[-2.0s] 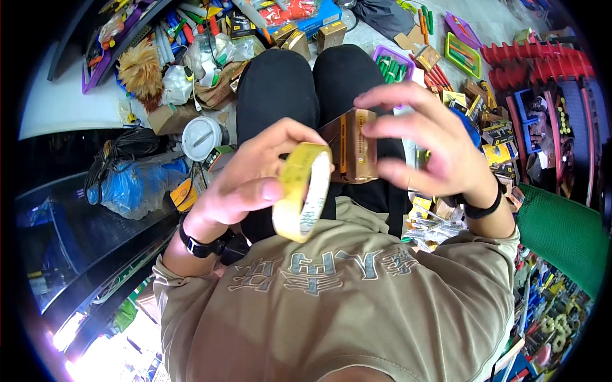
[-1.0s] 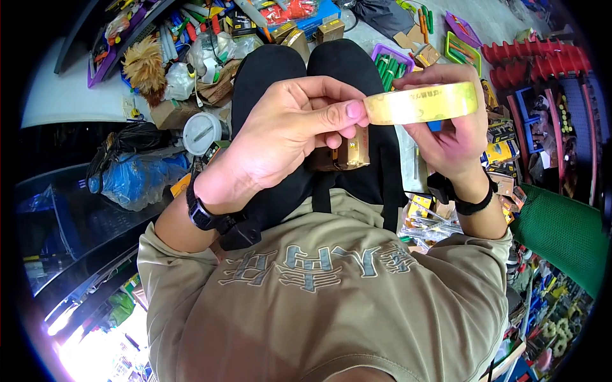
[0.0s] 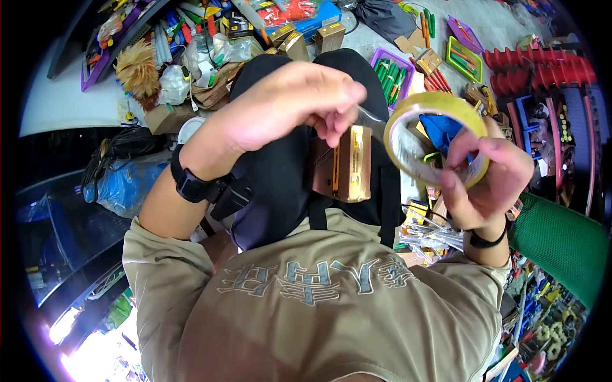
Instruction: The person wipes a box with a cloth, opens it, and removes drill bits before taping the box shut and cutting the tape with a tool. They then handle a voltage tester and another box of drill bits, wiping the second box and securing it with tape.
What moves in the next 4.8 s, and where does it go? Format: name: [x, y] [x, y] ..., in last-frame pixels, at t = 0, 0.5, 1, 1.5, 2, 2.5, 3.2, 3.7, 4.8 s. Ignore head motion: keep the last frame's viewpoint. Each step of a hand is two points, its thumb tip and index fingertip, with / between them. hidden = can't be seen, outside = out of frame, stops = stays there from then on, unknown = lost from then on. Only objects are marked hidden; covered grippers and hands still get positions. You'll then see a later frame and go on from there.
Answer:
roll of clear yellowish tape: [436, 141] [429, 173] [386, 198] [371, 217] [380, 228] [352, 240] [350, 211] [333, 207] [322, 208]
gold drill bit box: [342, 164] [342, 164] [335, 162] [336, 174] [345, 181] [336, 160] [337, 143] [329, 145] [330, 145]
left hand: [359, 88]/[329, 117] [350, 94]/[326, 95] [337, 108]/[320, 106] [334, 129]/[320, 124] [330, 208]/[370, 146] [323, 186]/[351, 135] [331, 177]/[346, 126] [323, 166]/[346, 140] [318, 162]/[342, 138]
right hand: [439, 173]/[474, 137] [444, 266]/[437, 188] [438, 250]/[380, 209] [398, 270]/[357, 218] [387, 282]/[359, 216] [349, 279]/[341, 196] [351, 234]/[345, 152] [335, 227]/[328, 162] [334, 207]/[319, 164]

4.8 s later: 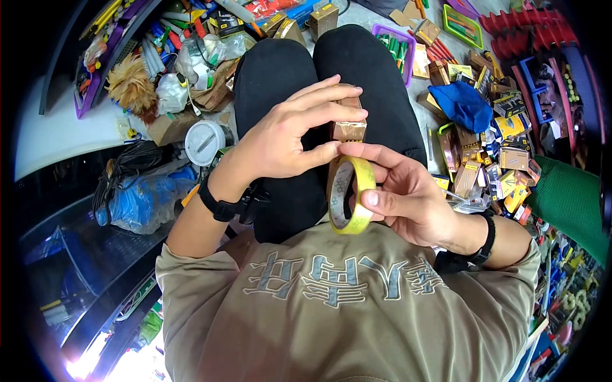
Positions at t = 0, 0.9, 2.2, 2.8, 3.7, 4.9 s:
roll of clear yellowish tape: [351, 194] [334, 183] [369, 162] [386, 170] [344, 180] [328, 181]
gold drill bit box: [348, 124] [324, 128] [317, 164] [310, 104] stops
long thin metal tool: hidden hidden [226, 286] [400, 118] [402, 172] [424, 177]
left hand: [338, 144]/[361, 115] [326, 133]/[331, 106] [216, 285]/[218, 289] [406, 128]/[386, 131] [330, 164]/[313, 130] [325, 172]/[327, 146]
right hand: [366, 191]/[341, 146] [345, 224]/[339, 145] [332, 131]/[311, 92] [384, 110]/[372, 84] [380, 157]/[339, 118] [344, 147]/[333, 129]

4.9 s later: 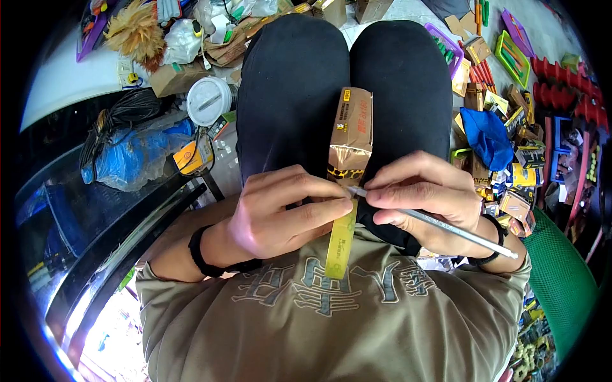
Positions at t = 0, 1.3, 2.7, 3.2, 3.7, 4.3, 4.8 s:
roll of clear yellowish tape: [341, 237] [345, 235] [337, 246] [323, 265] [298, 266] [364, 238] [400, 251]
long thin metal tool: [432, 222] [413, 247] [422, 224] [431, 181] [390, 195] hidden hidden
left hand: [340, 218]/[353, 202] [340, 210]/[346, 192] [337, 215]/[346, 209] [316, 250]/[316, 252] [293, 258]/[295, 256] [274, 191]/[307, 191] [328, 267]/[328, 193]
right hand: [373, 213]/[369, 194] [365, 208]/[376, 207] [361, 207]/[372, 208] [367, 178]/[397, 150] [399, 180]/[386, 159] [356, 280]/[366, 267] [393, 312]/[440, 289]

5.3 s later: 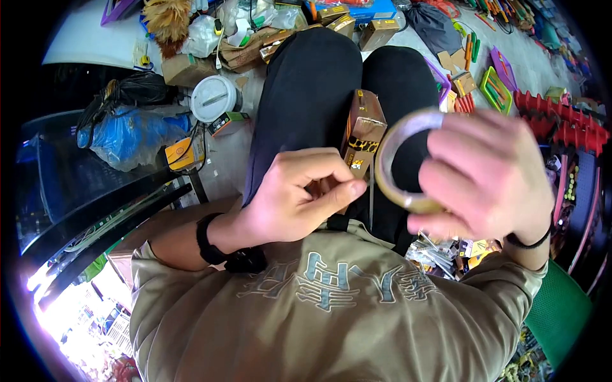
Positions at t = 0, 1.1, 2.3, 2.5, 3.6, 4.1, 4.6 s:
roll of clear yellowish tape: [421, 160] [366, 92] [384, 106] [385, 101] [316, 145] [332, 148] [328, 144]
gold drill bit box: [362, 134] [356, 156] [368, 163] [366, 162] [306, 212] [303, 208] [308, 206]
left hand: [355, 184]/[347, 193] [355, 156]/[331, 181] [371, 197]/[358, 172] [368, 198]/[355, 110] [265, 247]/[279, 176] [252, 231]/[271, 172] [262, 227]/[284, 170]
right hand: [411, 215]/[453, 180] [377, 115]/[397, 81] [376, 95]/[401, 73] [380, 104]/[396, 70] [329, 169]/[309, 123] [345, 135]/[304, 145] [339, 130]/[314, 107]

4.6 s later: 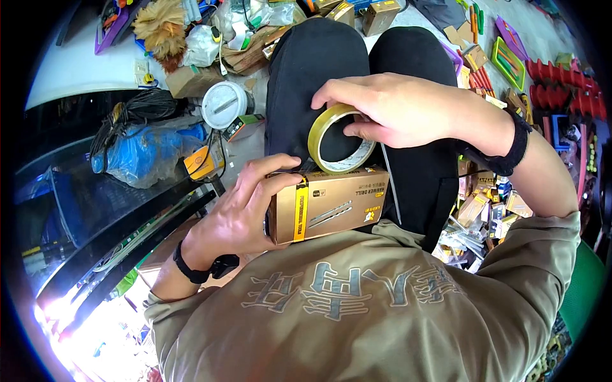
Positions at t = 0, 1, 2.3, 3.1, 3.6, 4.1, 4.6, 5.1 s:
roll of clear yellowish tape: [342, 139] [270, 163] [376, 176] [406, 176] [378, 168] [357, 196] [356, 198] hidden
gold drill bit box: [329, 206] [310, 209] [386, 175] [387, 174] [387, 174] [372, 170] [373, 168] [371, 164]
long thin metal tool: [392, 186] [392, 186] [458, 146] [476, 230] [463, 250] [423, 268] [419, 270] [411, 264]
left hand: [284, 231]/[299, 172] [285, 266]/[262, 254] [340, 205]/[362, 157] [374, 215]/[387, 177] [370, 202]/[365, 200] [358, 219]/[362, 210] [357, 217]/[362, 209] [350, 214]/[359, 208]
right hand: [352, 123]/[321, 102] [390, 188]/[387, 178] [430, 161]/[429, 179] [431, 227]/[437, 223] [416, 234]/[420, 230] [391, 240]/[397, 235] [388, 236]/[385, 229] [385, 236]/[388, 230]

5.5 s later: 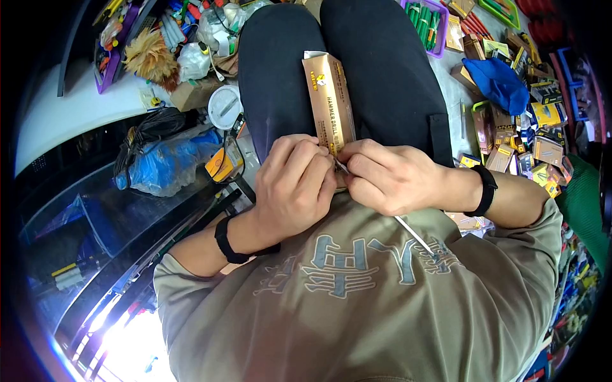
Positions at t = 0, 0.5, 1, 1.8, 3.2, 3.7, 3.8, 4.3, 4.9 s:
roll of clear yellowish tape: hidden hidden hidden [265, 167] [198, 246] [217, 251] [227, 246] [230, 233] [227, 232]
gold drill bit box: [330, 115] [330, 115] [329, 111] [337, 120] [346, 134] stops
long thin metal tool: [387, 208] [384, 203] [377, 209] [377, 165] [193, 221] [212, 245] [217, 244] [219, 231] [220, 228]
left hand: [324, 165]/[325, 160] [323, 163]/[324, 159] [322, 160]/[323, 157] [290, 151]/[279, 149] [191, 265]/[180, 271] [217, 267]/[216, 263] [228, 260]/[228, 257] [245, 249]/[247, 254] [250, 258]/[240, 246]
right hand: [359, 174]/[373, 179] [353, 172]/[372, 180] [358, 177]/[357, 178] [348, 162]/[363, 133] [182, 231]/[161, 215] [203, 244]/[193, 240] [210, 243]/[203, 237] [214, 229]/[218, 221] [212, 234]/[218, 217]

